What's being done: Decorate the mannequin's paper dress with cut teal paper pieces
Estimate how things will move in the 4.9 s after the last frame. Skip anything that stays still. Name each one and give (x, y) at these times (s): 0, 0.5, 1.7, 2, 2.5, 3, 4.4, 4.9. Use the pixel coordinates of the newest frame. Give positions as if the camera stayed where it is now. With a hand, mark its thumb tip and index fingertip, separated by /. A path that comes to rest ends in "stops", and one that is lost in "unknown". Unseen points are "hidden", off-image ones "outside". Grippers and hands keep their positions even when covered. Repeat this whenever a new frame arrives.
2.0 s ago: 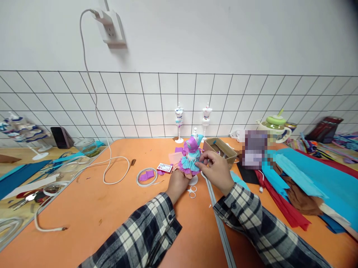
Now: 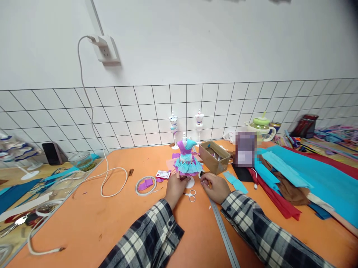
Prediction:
right hand: (204, 183)/(201, 182) (203, 185)/(201, 184) (194, 197)/(190, 188) (194, 201)/(189, 192) (194, 201)/(189, 190) (193, 200)/(190, 186) (192, 198)/(189, 188) (193, 209)/(185, 189)

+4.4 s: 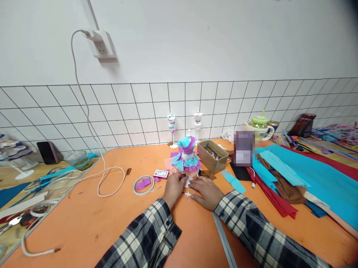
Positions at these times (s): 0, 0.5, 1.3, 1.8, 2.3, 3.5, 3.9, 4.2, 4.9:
right hand: (191, 197)/(188, 187) (191, 209)/(183, 188) (190, 203)/(185, 185) (191, 208)/(184, 187) (191, 203)/(184, 186) (191, 196)/(187, 187) (196, 177)/(196, 173) (192, 170)/(194, 172) (193, 168)/(195, 169)

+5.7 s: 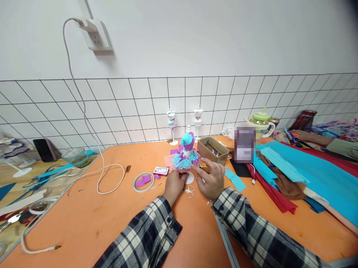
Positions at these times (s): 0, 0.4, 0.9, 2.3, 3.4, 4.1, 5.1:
right hand: (200, 174)/(192, 165) (204, 175)/(196, 169) (195, 183)/(188, 178) (187, 198)/(181, 186) (191, 188)/(188, 182) (190, 185)/(187, 182) (192, 185)/(188, 176)

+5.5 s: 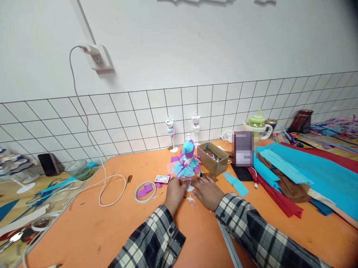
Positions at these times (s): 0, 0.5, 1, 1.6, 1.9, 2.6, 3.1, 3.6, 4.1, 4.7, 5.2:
left hand: (189, 180)/(190, 181) (188, 181)/(188, 184) (187, 181)/(188, 184) (155, 189)/(160, 185) (146, 201)/(143, 196) (167, 197)/(168, 199) (166, 197)/(170, 192) (167, 197)/(170, 195) (169, 198)/(171, 198) (181, 173)/(179, 169) (181, 171)/(182, 171)
right hand: (195, 192)/(190, 185) (196, 190)/(190, 187) (194, 194)/(190, 186) (194, 191)/(190, 182) (195, 189)/(191, 182) (191, 193)/(189, 183) (193, 192)/(189, 186) (191, 195)/(188, 185) (189, 197)/(186, 185) (193, 190)/(191, 187) (193, 192)/(191, 189)

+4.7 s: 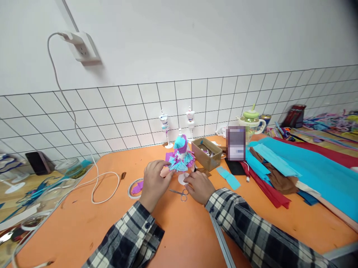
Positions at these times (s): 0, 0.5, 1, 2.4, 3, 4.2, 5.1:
left hand: (173, 169)/(171, 165) (173, 167)/(174, 167) (175, 166)/(176, 164) (183, 198)/(186, 194) (171, 209)/(177, 204) (168, 203)/(174, 203) (168, 206)/(173, 205)
right hand: (186, 186)/(184, 183) (186, 187)/(184, 184) (188, 180)/(187, 181) (192, 179)/(183, 170) (193, 197)/(185, 194) (196, 196)/(193, 198) (190, 197)/(188, 199)

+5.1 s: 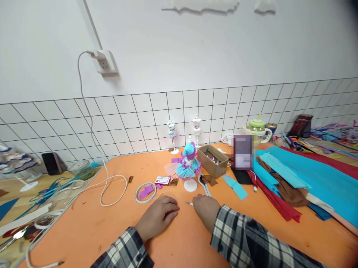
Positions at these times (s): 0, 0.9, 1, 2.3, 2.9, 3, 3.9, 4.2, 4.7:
purple paper sheet: (176, 161) (176, 161) (176, 161) (176, 161) (180, 159) (181, 159) (160, 171) (158, 188) (159, 187)
left hand: (176, 213)/(181, 211) (176, 210)/(181, 210) (177, 210)/(181, 210) (173, 165)/(173, 159) (175, 161)/(175, 160) (176, 162)/(175, 159) (155, 163)/(154, 166) (155, 181)/(158, 179) (147, 192)/(152, 186)
right hand: (198, 204)/(196, 207) (192, 211)/(188, 209) (191, 212)/(189, 209) (195, 210)/(185, 206) (193, 208)/(183, 201) (192, 208)/(183, 201) (201, 207)/(196, 207) (203, 206)/(197, 208) (203, 204)/(197, 203)

